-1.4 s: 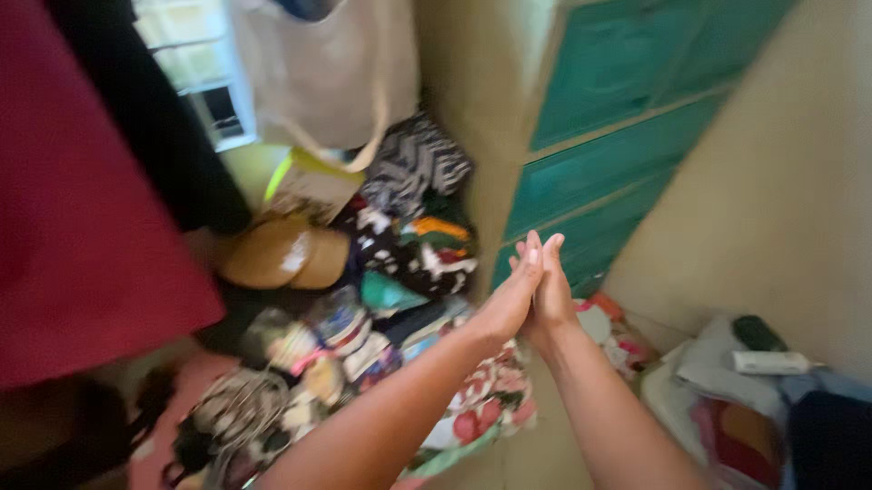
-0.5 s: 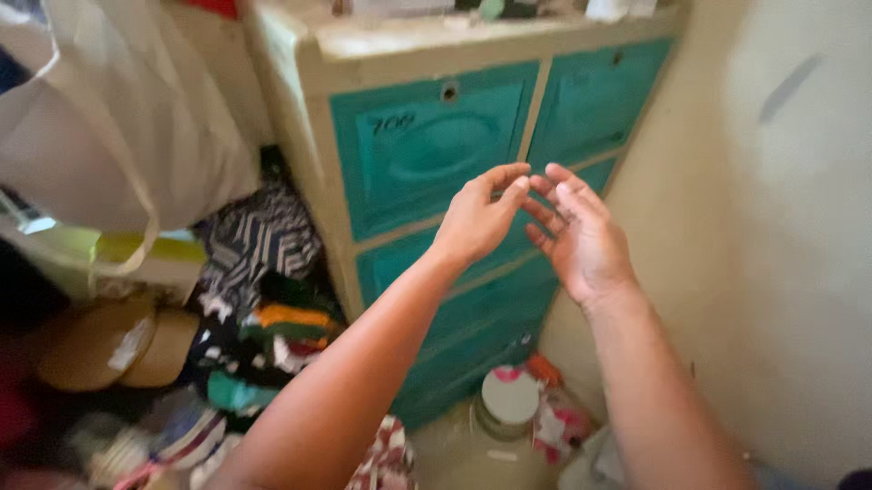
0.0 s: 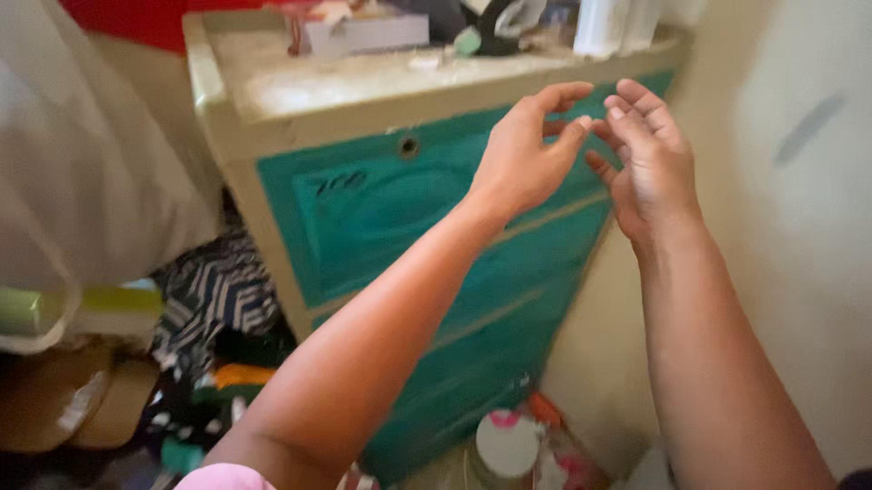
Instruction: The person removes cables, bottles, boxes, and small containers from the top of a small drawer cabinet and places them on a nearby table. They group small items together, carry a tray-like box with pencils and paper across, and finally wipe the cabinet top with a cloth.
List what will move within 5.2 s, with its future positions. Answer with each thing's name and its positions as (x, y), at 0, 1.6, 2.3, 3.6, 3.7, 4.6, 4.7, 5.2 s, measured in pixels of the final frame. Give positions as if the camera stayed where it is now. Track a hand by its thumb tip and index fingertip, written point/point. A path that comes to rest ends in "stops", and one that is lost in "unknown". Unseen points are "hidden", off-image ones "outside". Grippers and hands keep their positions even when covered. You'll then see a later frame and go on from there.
white pump lotion bottle: (599, 27) (494, 22) (160, 300) outside outside outside outside outside
white pump lotion bottle: (638, 24) hidden (247, 241) outside outside outside outside outside
left hand: (583, 125)/(579, 87) outside (224, 288)/(157, 238) outside outside outside outside outside

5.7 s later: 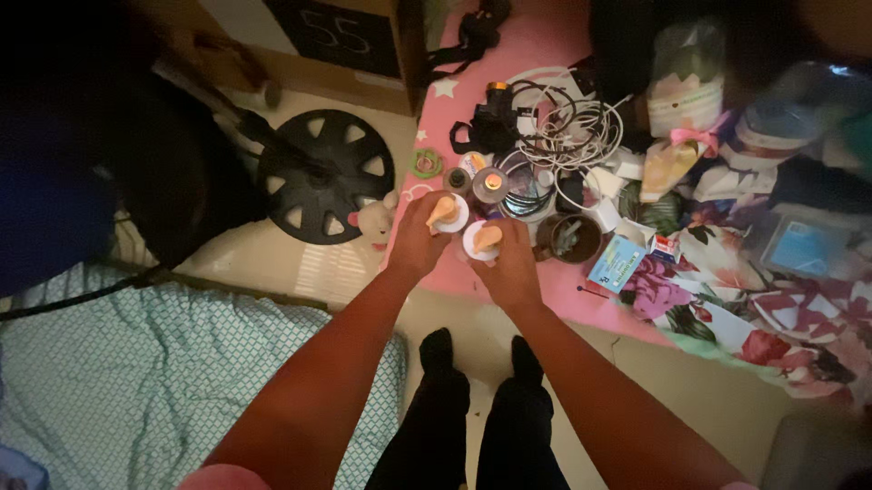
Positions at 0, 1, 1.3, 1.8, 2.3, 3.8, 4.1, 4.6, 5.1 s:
left hand: (449, 237)/(448, 197) (450, 235)/(429, 176) (597, 199)/(633, 116) outside unknown
right hand: (472, 260)/(487, 227) (538, 254)/(579, 198) (634, 222)/(698, 170) outside unknown

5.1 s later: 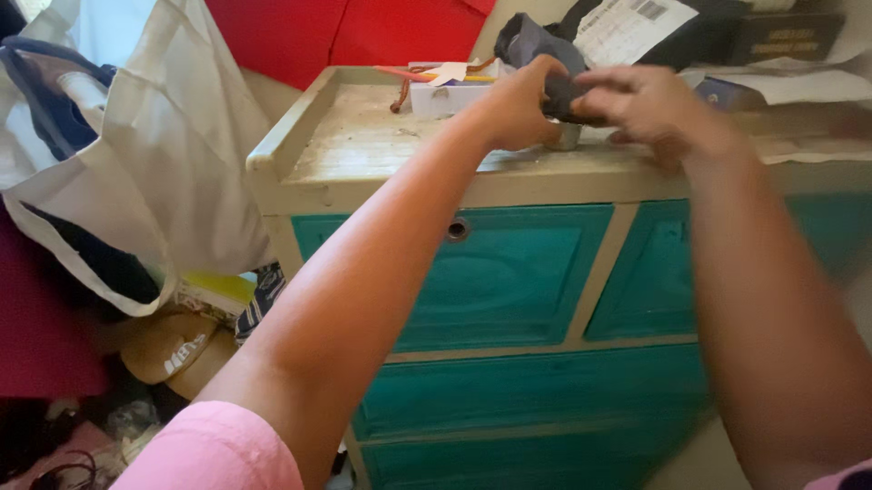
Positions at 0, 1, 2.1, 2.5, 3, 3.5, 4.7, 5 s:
black plastic knob: (563, 98) (473, 55) (414, 78) (404, 69) (332, 97) (269, 167) (190, 171) (194, 177)
small pale green container: (567, 133) (488, 79) (409, 110) (399, 105) (321, 137) (235, 201) hidden hidden
white tray-like box with pencils: (452, 93) (452, 93) (467, 71) (459, 74) (420, 83) (367, 104) (325, 107) (348, 116)
left hand: (558, 141)/(562, 73) (464, 31)/(482, 37) (405, 35)/(417, 68) (393, 32)/(416, 63) (317, 47)/(371, 87) (250, 119)/(273, 148) (195, 105)/(234, 130) (198, 101)/(251, 128)
right hand: (585, 102)/(582, 79) (498, 47)/(494, 54) (493, 87)/(488, 65) (501, 90)/(489, 66) (480, 100)/(477, 68) (442, 136)/(441, 101) (457, 40)/(454, 31) (443, 86)/(437, 75)

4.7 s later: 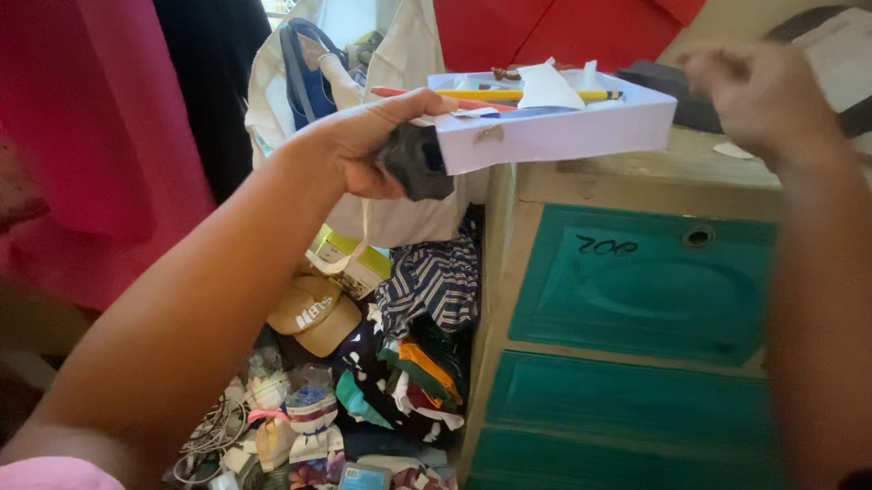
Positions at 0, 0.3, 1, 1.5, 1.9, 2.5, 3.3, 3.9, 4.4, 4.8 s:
black plastic knob: (417, 161) (429, 167) (406, 169) (392, 177) (387, 177) (462, 149) (475, 150) (478, 151) (506, 160) (505, 161)
white tray-like box with pencils: (552, 116) (586, 127) (551, 118) (530, 120) (529, 122) (587, 99) (599, 93) (607, 97) (641, 108) (637, 110)
dark gray cloth piece: (674, 93) (674, 93) (674, 93) (674, 93) (674, 93) (674, 93) (742, 103) (788, 99) hidden hidden
left hand: (446, 104)/(455, 128) (463, 102)/(479, 128) (432, 102)/(446, 133) (414, 111)/(428, 141) (413, 111)/(425, 145) (488, 80)/(497, 118) (502, 85)/(506, 112) (512, 83)/(515, 116) (540, 91)/(541, 131) (540, 92)/(540, 133)
right hand: (692, 61)/(681, 51) (620, 101)/(610, 88) (675, 69)/(659, 53) (638, 97)/(626, 84) (595, 21)/(593, 20) (670, 44)/(673, 28) (680, 79)/(695, 78) (706, 78)/(703, 74) (756, 154)/(737, 143) (722, 149)/(740, 145)

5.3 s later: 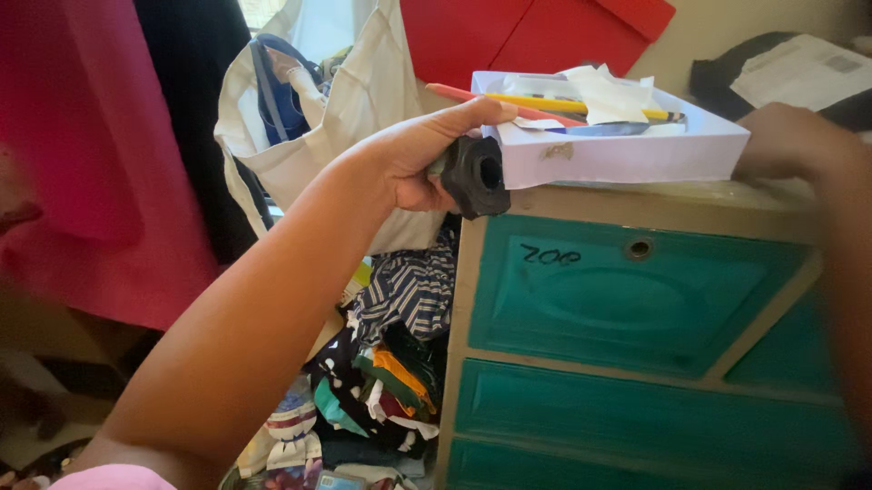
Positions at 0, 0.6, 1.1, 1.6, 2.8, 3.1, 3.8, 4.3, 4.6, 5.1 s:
black plastic knob: (477, 176) (496, 181) (508, 180) (516, 189) (533, 217) (533, 216) (532, 215) (531, 215) (520, 212) (519, 211)
small pale green container: (439, 169) (457, 169) (468, 171) (475, 181) (494, 206) (493, 206) (491, 206) (492, 206) (478, 204) (478, 203)
white tray-like box with pencils: (606, 129) (631, 136) (638, 136) (651, 144) (666, 173) (666, 174) (666, 174) (663, 171) (661, 166) (661, 163)
white paper scrap: hidden hidden hidden hidden hidden (782, 125) (652, 149) (647, 148) stops
left hand: (505, 108)/(513, 149) (531, 114)/(531, 155) (543, 113)/(540, 151) (551, 120)/(551, 159) (571, 149)/(567, 187) (570, 147)/(568, 184) (567, 148)/(566, 184) (568, 146)/(568, 183) (558, 141)/(561, 178) (556, 140)/(557, 178)
right hand: (733, 175)/(745, 152) (731, 178)/(737, 157) (741, 196)/(766, 177) (767, 192)/(784, 173) (799, 218)/(793, 187) (782, 143)/(787, 119) (753, 180)/(757, 155) (684, 93)/(686, 86) (681, 126)/(665, 107) (681, 141)/(669, 112)

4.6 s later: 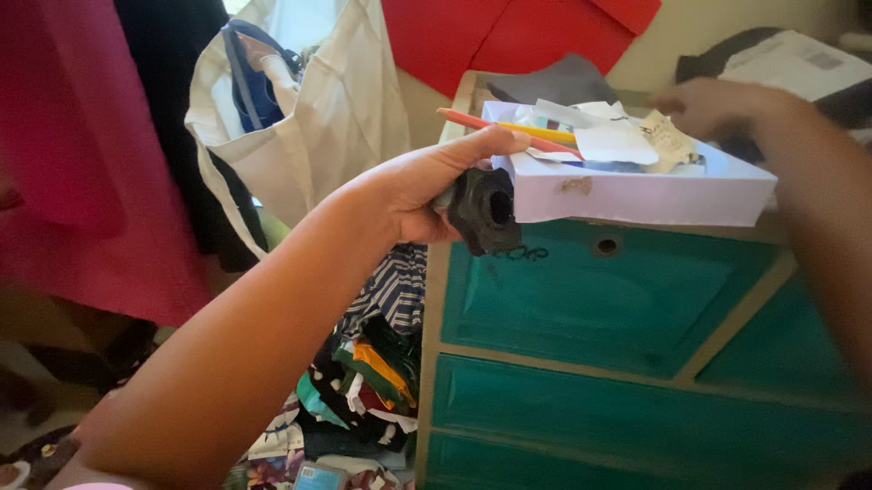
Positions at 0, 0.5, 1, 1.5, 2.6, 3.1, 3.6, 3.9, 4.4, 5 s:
black plastic knob: (486, 210) (486, 208) (495, 209) (530, 213) (392, 314) (252, 474) outside outside outside outside
small pale green container: (446, 200) (445, 199) (454, 199) (487, 206) hidden hidden hidden hidden hidden hidden
white tray-like box with pencils: (624, 166) (624, 163) (631, 162) (662, 158) (541, 249) (382, 366) outside outside outside outside
white paper scrap: (616, 143) (614, 140) (622, 139) (654, 134) (516, 229) (361, 393) outside outside outside outside
silvery crumpled packet: hidden (672, 113) (714, 100) (721, 84) (510, 185) (376, 312) (244, 442) outside outside outside
left hand: (522, 139)/(529, 176) (520, 138)/(525, 176) (527, 137)/(528, 178) (555, 143)/(568, 178) (402, 238)/(443, 254) (270, 404)/(312, 385) outside outside outside outside
right hand: (661, 125)/(647, 106) (659, 141)/(650, 110) (703, 117)/(710, 88) (716, 77)/(734, 52) (569, 166)/(540, 191) (382, 345)/(402, 262) (214, 476)/(278, 401) outside/(179, 469) outside/(245, 481) outside

